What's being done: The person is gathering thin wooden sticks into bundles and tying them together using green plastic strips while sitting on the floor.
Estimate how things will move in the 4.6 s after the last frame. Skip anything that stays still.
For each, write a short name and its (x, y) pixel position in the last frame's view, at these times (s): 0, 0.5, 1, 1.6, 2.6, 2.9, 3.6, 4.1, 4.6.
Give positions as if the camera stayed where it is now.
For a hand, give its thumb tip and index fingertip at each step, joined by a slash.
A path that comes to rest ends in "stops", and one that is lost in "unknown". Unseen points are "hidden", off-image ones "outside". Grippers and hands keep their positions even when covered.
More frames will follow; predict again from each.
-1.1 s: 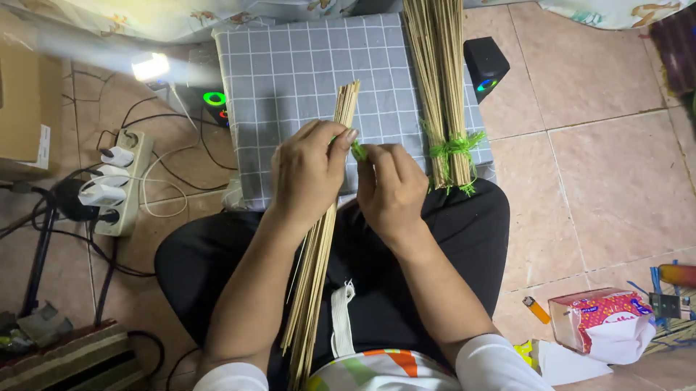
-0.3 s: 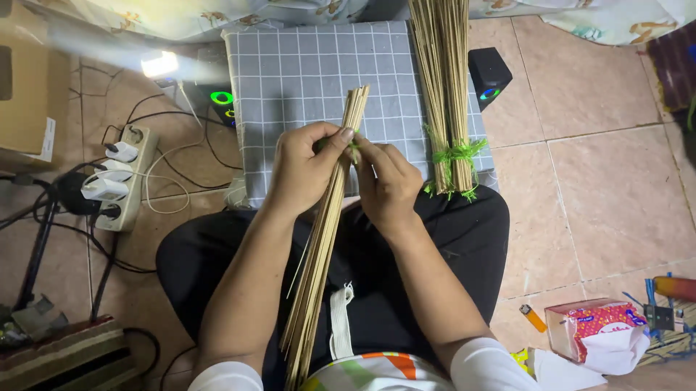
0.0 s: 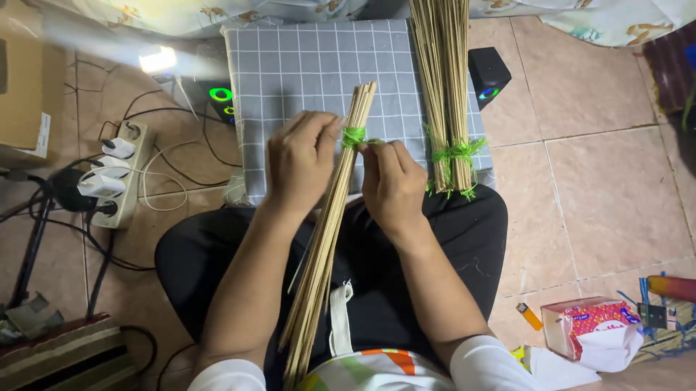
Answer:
stick bundle with green tie: (326, 231) (353, 217) (315, 204) (278, 151) (408, 82) (402, 94) stops
left hand: (342, 120)/(341, 129) (356, 141)/(352, 148) (345, 133)/(354, 132) (354, 207)/(358, 204) (405, 194)/(404, 178) (462, 252)/(461, 236) (316, 173)/(310, 156) (354, 205)/(342, 171) (359, 182)/(347, 156)
right hand: (364, 140)/(363, 149) (404, 133)/(393, 141) (402, 142)/(406, 111) (403, 274)/(392, 229) (399, 176)/(408, 142) (361, 189)/(366, 158) (447, 265)/(455, 227) (488, 223)/(511, 206) (486, 179)/(509, 157)

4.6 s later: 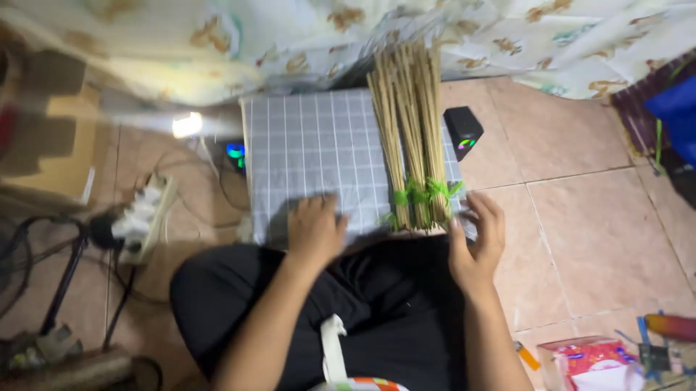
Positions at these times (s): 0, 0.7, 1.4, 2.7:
stick bundle with green tie: (431, 133) (431, 133) (421, 156) (251, 142)
left hand: (345, 225)/(334, 202) (338, 199)/(329, 184) (350, 200)/(344, 187) (297, 158)/(300, 153)
right hand: (453, 220)/(470, 198) (447, 167)/(454, 157) (426, 205)/(433, 182) (327, 223)/(330, 217)

